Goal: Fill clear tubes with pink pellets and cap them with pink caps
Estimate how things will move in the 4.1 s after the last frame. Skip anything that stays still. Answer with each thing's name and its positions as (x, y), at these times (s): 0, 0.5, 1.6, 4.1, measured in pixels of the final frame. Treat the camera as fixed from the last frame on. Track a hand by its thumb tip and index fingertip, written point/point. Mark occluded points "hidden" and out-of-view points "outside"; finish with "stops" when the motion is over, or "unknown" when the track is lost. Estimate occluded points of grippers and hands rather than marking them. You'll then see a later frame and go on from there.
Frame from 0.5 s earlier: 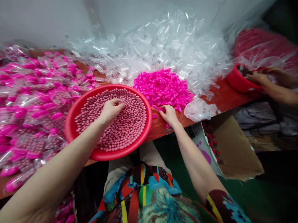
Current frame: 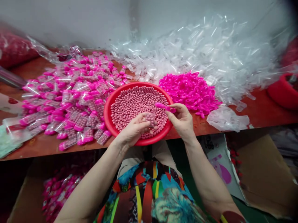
clear tube of pink pellets: (150, 120) (148, 123) (144, 122) hidden
pink cap: (163, 107) (151, 108) (143, 113) hidden
left hand: (153, 122)/(153, 114) (147, 117)/(153, 116) (148, 117)/(150, 117) (127, 101)/(126, 97)
right hand: (167, 112)/(170, 107) (156, 112)/(156, 107) (151, 119)/(146, 118) (184, 122)/(184, 117)

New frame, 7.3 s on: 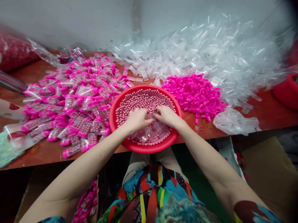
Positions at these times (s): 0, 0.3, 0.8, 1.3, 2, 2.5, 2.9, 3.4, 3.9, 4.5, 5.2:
clear plastic tube: (152, 115) (155, 118) (147, 107) (139, 98) (141, 105) (151, 111) (137, 103) (138, 99) (138, 99) hidden hidden
left hand: (152, 121)/(149, 118) (152, 122)/(151, 123) (154, 125)/(153, 126) (153, 128)/(150, 125) (138, 107)/(139, 107) (139, 110)/(140, 113) (133, 113)/(134, 114) (143, 125)/(142, 127) (134, 117)/(135, 117) (142, 124)/(141, 124) (143, 131)/(145, 129)
right hand: (154, 114)/(155, 114) (157, 118)/(153, 118) (149, 109)/(147, 110) (137, 102)/(140, 98) (141, 109)/(139, 103) (152, 105)/(151, 104) (136, 108)/(136, 104) (144, 109)/(144, 105) (149, 110)/(146, 112) (144, 102)/(149, 99) (152, 124)/(148, 118)

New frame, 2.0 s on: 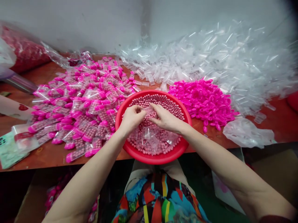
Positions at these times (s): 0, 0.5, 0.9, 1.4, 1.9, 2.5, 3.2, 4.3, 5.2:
clear plastic tube: (149, 111) (159, 117) (144, 108) (146, 104) (146, 104) hidden hidden hidden hidden
clear plastic tube: hidden hidden hidden hidden hidden hidden (159, 128) (140, 111) (139, 110)
left hand: (146, 113)/(146, 113) (147, 115)/(147, 118) (140, 119)/(142, 120) (150, 132)/(149, 134) (142, 123)/(142, 124) (150, 131)/(148, 131) (150, 138)/(152, 137) (131, 119)/(131, 116) (142, 127)/(144, 126)
right hand: (149, 115)/(146, 109) (159, 110)/(158, 110) (143, 113)/(143, 109) (151, 114)/(151, 110) (155, 116)/(153, 117) (151, 107)/(156, 104) (159, 131)/(155, 124) (139, 115)/(140, 111) (156, 134)/(150, 133)

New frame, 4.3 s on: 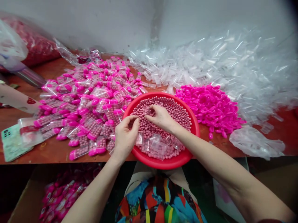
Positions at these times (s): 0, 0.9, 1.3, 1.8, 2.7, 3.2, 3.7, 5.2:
clear plastic tube: hidden (158, 135) (160, 129) (161, 124) hidden hidden hidden hidden
clear plastic tube: hidden hidden hidden hidden hidden (148, 134) (161, 127) (170, 109)
left hand: (139, 120)/(139, 117) (150, 129)/(151, 127) (159, 133)/(159, 130) (159, 126)/(157, 122) (136, 120)/(136, 116) (141, 124)/(141, 120) (160, 126)/(155, 120) (153, 135)/(156, 133)
right hand: (146, 116)/(147, 112) (163, 137)/(156, 136) (163, 132)/(159, 127) (165, 125)/(160, 119) (148, 120)/(151, 113) (149, 136)/(141, 133) (163, 133)/(157, 118) (165, 115)/(167, 108)

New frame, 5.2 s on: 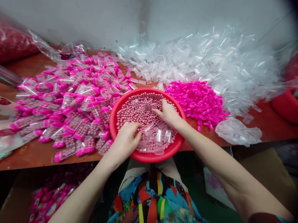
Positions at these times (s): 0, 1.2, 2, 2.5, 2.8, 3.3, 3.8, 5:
clear plastic tube: hidden (143, 127) (159, 122) (147, 120) (159, 107) hidden hidden hidden
clear plastic tube: hidden hidden hidden hidden hidden (148, 132) (148, 125) (147, 118)
left hand: (141, 131)/(144, 129) (143, 124)/(145, 118) (142, 123)/(143, 115) (136, 121)/(137, 117) (144, 134)/(147, 131) (137, 133)/(143, 130) (144, 126)/(146, 124) (135, 120)/(135, 115)
right hand: (154, 112)/(157, 104) (150, 131)/(140, 122) (158, 123)/(155, 121) (147, 126)/(147, 120) (157, 111)/(160, 105) (148, 139)/(142, 130) (150, 125)/(151, 120) (143, 125)/(143, 115)

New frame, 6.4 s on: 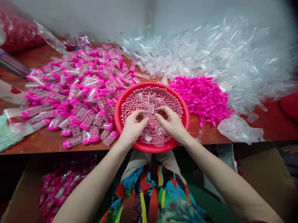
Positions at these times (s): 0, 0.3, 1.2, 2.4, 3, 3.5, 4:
clear plastic tube: hidden hidden hidden hidden (159, 129) (148, 126) (145, 120)
left hand: (151, 119)/(148, 114) (151, 118)/(146, 117) (141, 114)/(137, 108) (140, 110)/(141, 107) (142, 112)/(142, 111) (141, 109)/(142, 107) (139, 102)/(139, 109)
right hand: (153, 117)/(154, 112) (151, 122)/(147, 115) (154, 119)/(151, 117) (153, 123)/(147, 121) (165, 130)/(159, 126) (150, 128)/(149, 127) (141, 125)/(142, 120)

